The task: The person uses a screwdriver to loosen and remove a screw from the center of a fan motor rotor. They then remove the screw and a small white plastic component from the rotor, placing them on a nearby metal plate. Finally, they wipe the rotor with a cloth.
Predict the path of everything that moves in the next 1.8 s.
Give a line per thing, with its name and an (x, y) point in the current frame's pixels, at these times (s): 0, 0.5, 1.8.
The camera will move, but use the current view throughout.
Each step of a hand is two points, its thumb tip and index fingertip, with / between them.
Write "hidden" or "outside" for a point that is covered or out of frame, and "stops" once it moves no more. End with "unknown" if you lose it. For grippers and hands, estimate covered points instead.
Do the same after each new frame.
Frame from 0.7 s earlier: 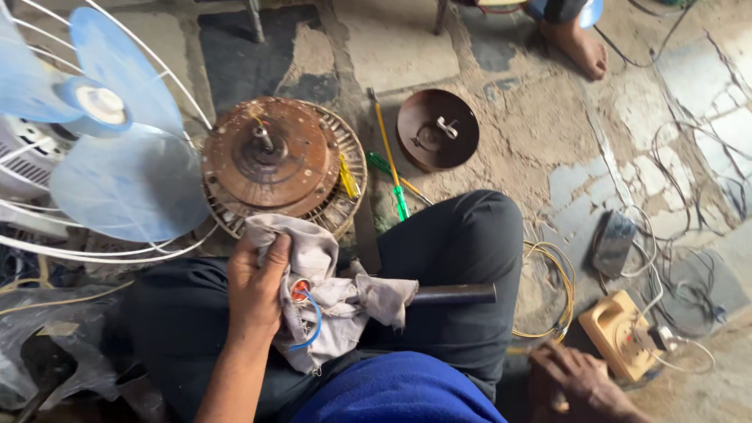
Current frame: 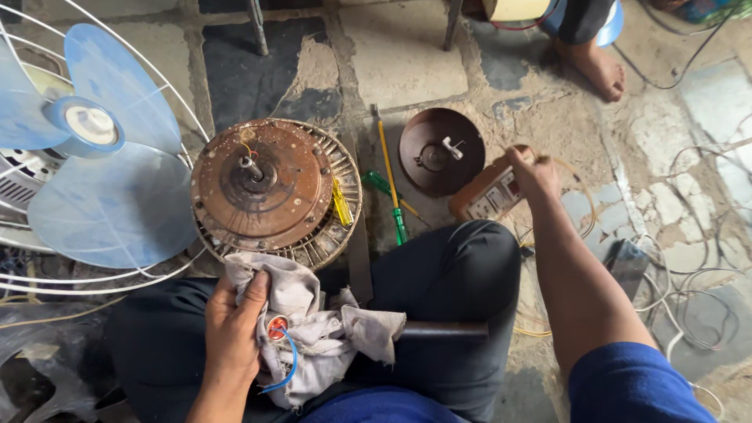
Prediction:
grey cloth wrapped around a metal pipe: (308, 329) (313, 321) (327, 304)
wooden switchboard with sockets: (493, 192) (491, 201) (441, 165)
left hand: (262, 274)/(269, 264) (278, 265)/(285, 260) (268, 246)/(274, 231)
right hand: (510, 154)/(539, 161) (504, 164)/(508, 184) (465, 182)/(466, 166)

